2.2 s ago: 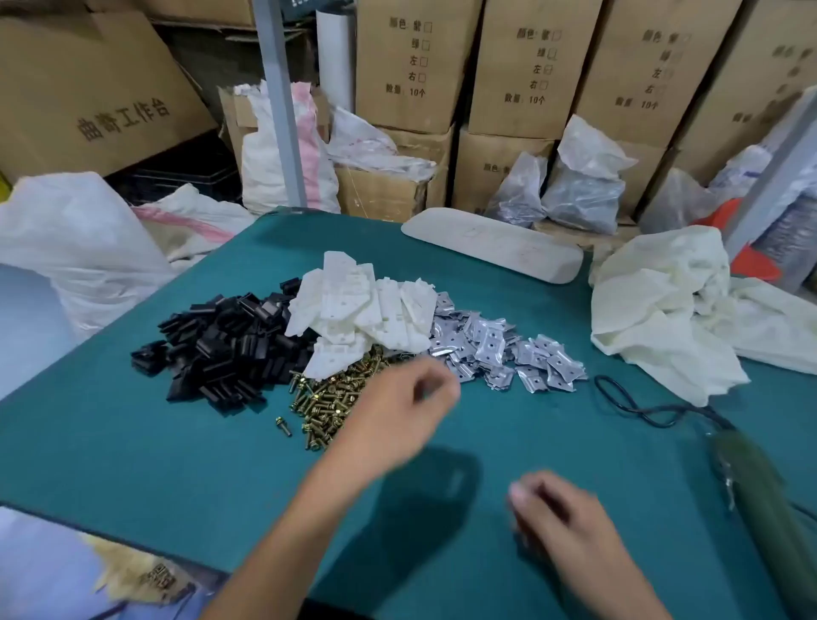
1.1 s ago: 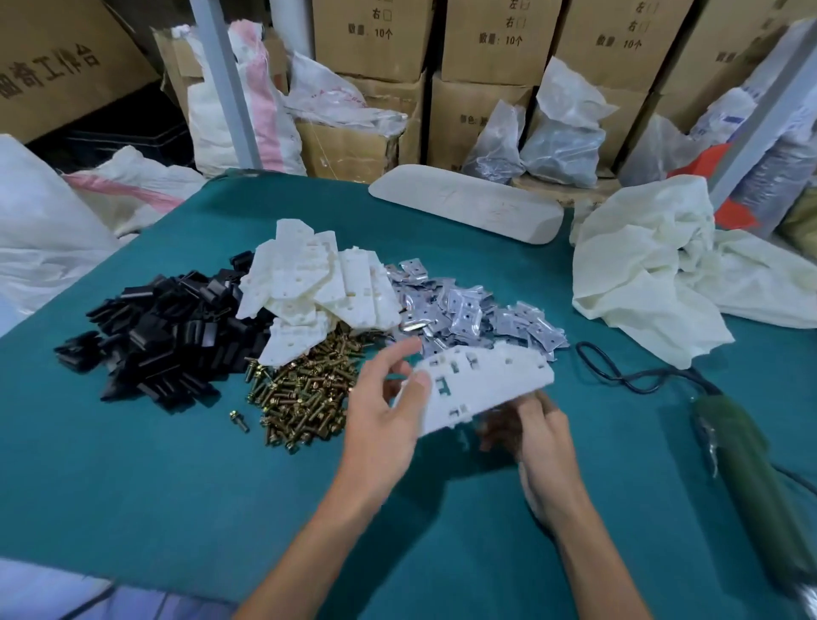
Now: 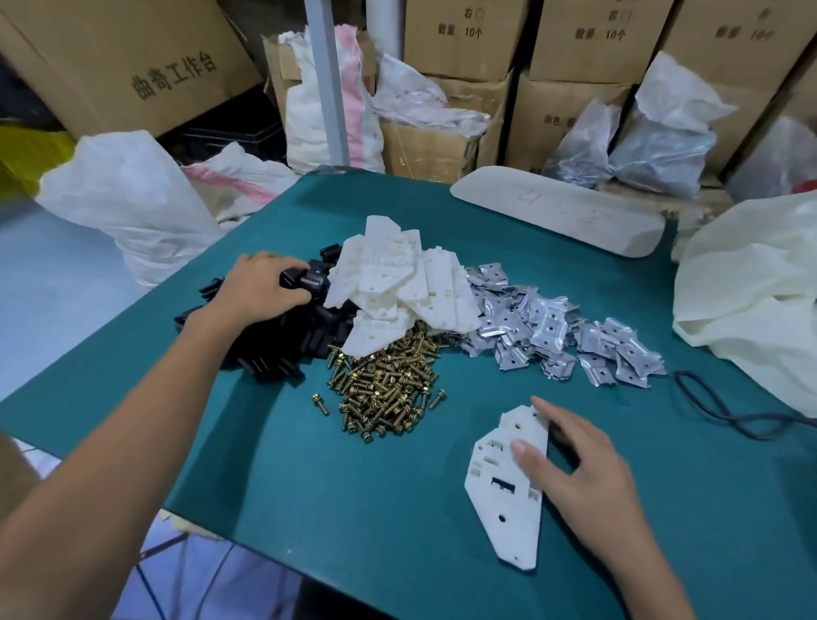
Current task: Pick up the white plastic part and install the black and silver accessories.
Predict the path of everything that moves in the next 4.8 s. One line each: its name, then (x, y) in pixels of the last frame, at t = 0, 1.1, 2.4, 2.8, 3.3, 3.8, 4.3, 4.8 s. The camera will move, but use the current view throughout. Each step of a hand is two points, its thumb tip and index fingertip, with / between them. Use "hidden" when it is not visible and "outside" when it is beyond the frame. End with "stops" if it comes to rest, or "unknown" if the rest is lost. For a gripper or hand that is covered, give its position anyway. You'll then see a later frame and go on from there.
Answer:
white plastic plate: (508, 484) (525, 470) (536, 450) (531, 448) (531, 454) (529, 455) (523, 432) (513, 427)
black plastic clip: (301, 280) (542, 390) (569, 408) (548, 399) (556, 403) (555, 403) (539, 377) (526, 372)
black plastic clip: hidden (506, 400) (479, 372) (479, 372) (479, 372) (518, 419) (563, 473) (536, 467)
left hand: (312, 299)/(307, 272) (542, 415)/(544, 374) (543, 413)/(520, 396) (546, 411)/(511, 398) (550, 412)/(512, 401) (546, 413)/(511, 401) (530, 394)/(498, 389) (522, 387)/(492, 381)
right hand: (519, 445)/(529, 405) (543, 393)/(539, 375) (573, 405)/(566, 388) (559, 393)/(565, 383) (545, 350)/(548, 348) (476, 351)/(485, 349) (573, 473)/(563, 449) (535, 463)/(541, 442)

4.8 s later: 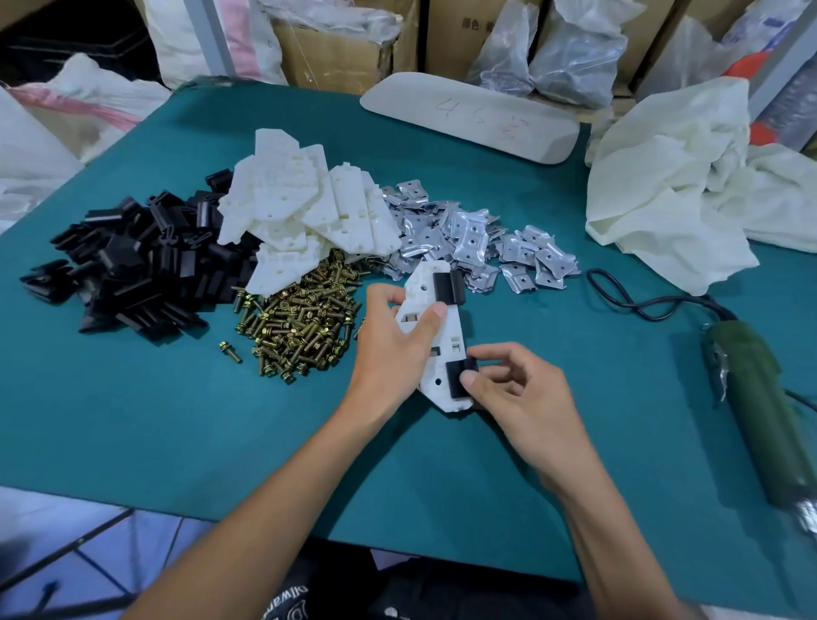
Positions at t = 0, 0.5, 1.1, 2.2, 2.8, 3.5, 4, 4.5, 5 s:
white plastic plate: (438, 343) (458, 360) (456, 383) (456, 383) (456, 383) (458, 386) (466, 362) (462, 360) (492, 392)
black plastic clip: (448, 288) (476, 306) (488, 337) (488, 337) (488, 337) (492, 324) (510, 311) (508, 308) (515, 340)
black plastic clip: (462, 377) (479, 403) (488, 418) (488, 418) (488, 418) (490, 419) (485, 404) (481, 403) (532, 422)
silver metal bracket: hidden hidden hidden hidden (469, 327) (469, 326) (486, 307) (481, 305) (485, 337)
left hand: (443, 302)/(414, 300) (464, 323)/(432, 315) (447, 252)/(451, 238) (456, 246)/(477, 244) (477, 344)/(461, 313) (482, 342)/(466, 312) (483, 304)/(474, 329) (466, 302)/(476, 332) (459, 273)/(460, 270)
right hand: (461, 373)/(465, 353) (507, 318)/(500, 317) (503, 311)/(501, 316) (506, 308)/(501, 313) (515, 315)/(506, 318) (489, 331)/(493, 315) (501, 313)/(514, 299) (501, 310)/(512, 296) (510, 307)/(511, 315)

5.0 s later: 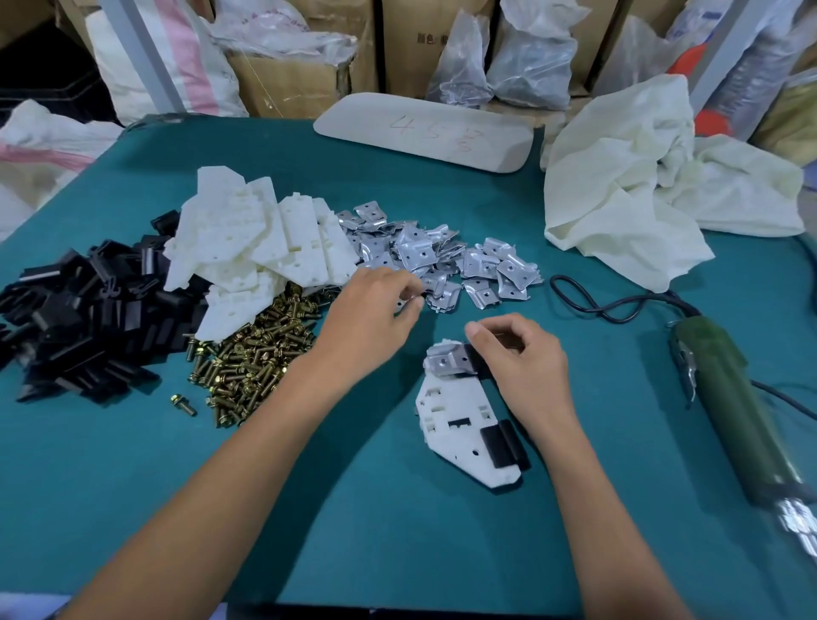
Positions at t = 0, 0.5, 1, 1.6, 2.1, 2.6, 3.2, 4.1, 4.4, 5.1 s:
white plastic plate: (462, 418) (462, 418) (462, 418) (437, 411) (431, 375) (435, 372) (435, 322) (434, 335) (423, 345) (425, 348)
black plastic clip: (480, 362) (480, 362) (480, 362) (471, 363) (455, 339) (453, 339) (475, 283) (473, 295) (455, 310) (458, 315)
black plastic clip: (504, 445) (504, 445) (504, 445) (469, 442) (449, 413) (457, 408) (472, 369) (466, 380) (461, 368) (463, 373)
silver metal bracket: (449, 362) (449, 362) (449, 362) (444, 355) (432, 331) (428, 331) (450, 273) (447, 287) (433, 305) (435, 310)
silver metal bracket: hidden hidden hidden (369, 359) (417, 408) (427, 405) (446, 367) (436, 376) (429, 365) (432, 368)
left hand: (418, 297)/(420, 293) (415, 260)/(408, 216) (409, 312)/(366, 281) (376, 371)/(389, 310) (421, 421)/(448, 342) (436, 425)/(451, 349) (429, 383)/(418, 325) (414, 384)/(414, 337) (396, 361)/(392, 321) (398, 364)/(395, 332)
right hand: (472, 326)/(474, 334) (482, 324)/(479, 328) (481, 324)/(477, 326) (467, 447)/(469, 430) (463, 404)/(450, 402) (447, 404)/(455, 400) (460, 366)/(466, 349) (453, 378)/(464, 365) (457, 393)/(453, 350) (441, 417)/(458, 351)

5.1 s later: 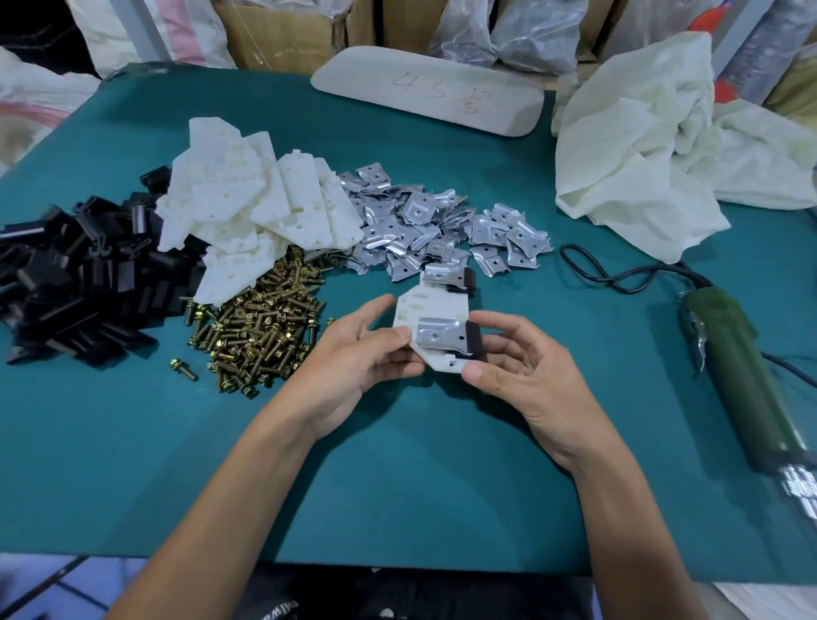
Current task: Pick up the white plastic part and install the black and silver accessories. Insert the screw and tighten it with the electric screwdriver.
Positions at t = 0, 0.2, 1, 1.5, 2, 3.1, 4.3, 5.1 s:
white plastic plate: (434, 314) (444, 328) (460, 341) (465, 344) (465, 344) (465, 344) (464, 352) (466, 353)
black plastic clip: (470, 280) (470, 286) (418, 358) (419, 361) (419, 361) (419, 361) (419, 382) (425, 383)
black plastic clip: (474, 340) (487, 358) (509, 381) (508, 383) (508, 383) (508, 383) (507, 387) (513, 388)
silver metal bracket: (442, 335) (462, 355) hidden hidden hidden hidden hidden hidden
brass screw: hidden hidden hidden (439, 387) hidden (517, 346) stops
brass screw: hidden hidden hidden hidden hidden (427, 319) (415, 340) (419, 343)
left hand: (407, 330)/(402, 299) (427, 347)/(426, 324) (333, 320)/(330, 311) (354, 336)/(357, 320) (318, 347)/(320, 343) (431, 323)/(438, 304) (415, 346)/(426, 318) (436, 353)/(424, 300)
right hand: (453, 383)/(470, 318) (435, 420)/(448, 321) (456, 327)/(458, 299) (492, 329)/(491, 338) (439, 402)/(427, 401) (523, 333)/(512, 319) (509, 356)/(507, 343) (579, 344)/(589, 322)

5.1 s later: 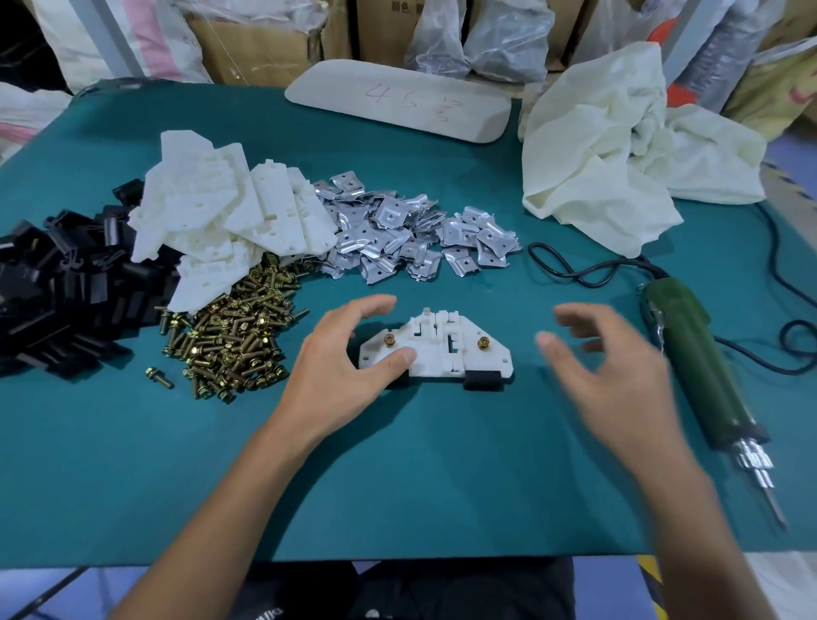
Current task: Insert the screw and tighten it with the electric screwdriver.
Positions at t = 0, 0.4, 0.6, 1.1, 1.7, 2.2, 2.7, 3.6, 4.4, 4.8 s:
white plastic plate: (437, 349) (449, 349) (443, 349) (442, 349) (399, 348) (399, 348) (399, 348) (399, 348) (440, 351) (439, 351)
black plastic clip: (398, 380) hidden hidden hidden hidden hidden (382, 384) (382, 384) hidden hidden
green electric screwdriver: (700, 363) (696, 358) (705, 344) (639, 302) (536, 272) (499, 237) (533, 240) (651, 271) (596, 141) (588, 147)
left hand: (408, 350)/(394, 300) (469, 385)/(446, 309) (458, 386)/(438, 308) (460, 387)/(436, 316) (538, 350)/(486, 337) (495, 325)/(469, 321) (511, 344)/(482, 319) (412, 323)/(413, 304) (462, 386)/(432, 309) (460, 386)/(431, 308)
right hand: (543, 335)/(552, 314) (658, 372)/(707, 361) (669, 353)/(690, 368) (674, 258)/(606, 272) (588, 245)/(495, 287) (516, 256)/(449, 264) (524, 292)/(519, 222) (697, 220)/(636, 221) (493, 177)/(534, 191) (496, 176)/(527, 193)

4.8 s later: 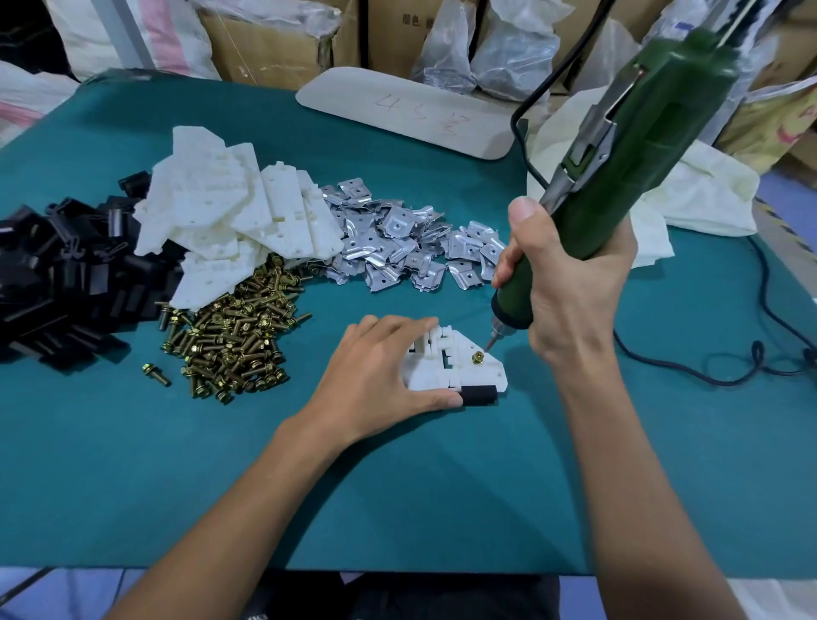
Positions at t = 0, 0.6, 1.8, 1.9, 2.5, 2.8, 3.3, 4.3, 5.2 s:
white plastic plate: (443, 363) (443, 363) (424, 378) (446, 373) (448, 365) stops
black plastic clip: hidden hidden (434, 414) (494, 369) (469, 329) stops
black plastic clip: (479, 395) (478, 395) (459, 336) (421, 320) hidden hidden hidden hidden hidden
brass screw: hidden hidden (399, 399) (483, 392) (483, 352) (482, 351) stops
green electric screwdriver: (610, 176) (591, 191) (675, 153) (685, 152) (646, 173) (628, 181) (619, 186) (603, 185) (572, 335)
left hand: (460, 398)/(434, 319) (461, 396)/(434, 318) (456, 356)/(394, 326) (442, 327)/(373, 335) (469, 407)/(436, 318) (472, 402)/(438, 330) stops
right hand: (514, 196)/(542, 215) (501, 201)/(532, 216) (576, 159)/(597, 182) (585, 158)/(607, 185) (542, 173)/(575, 194) (534, 192)/(562, 208) (526, 198)/(550, 214) (510, 201)/(539, 218) (540, 316)/(563, 332)

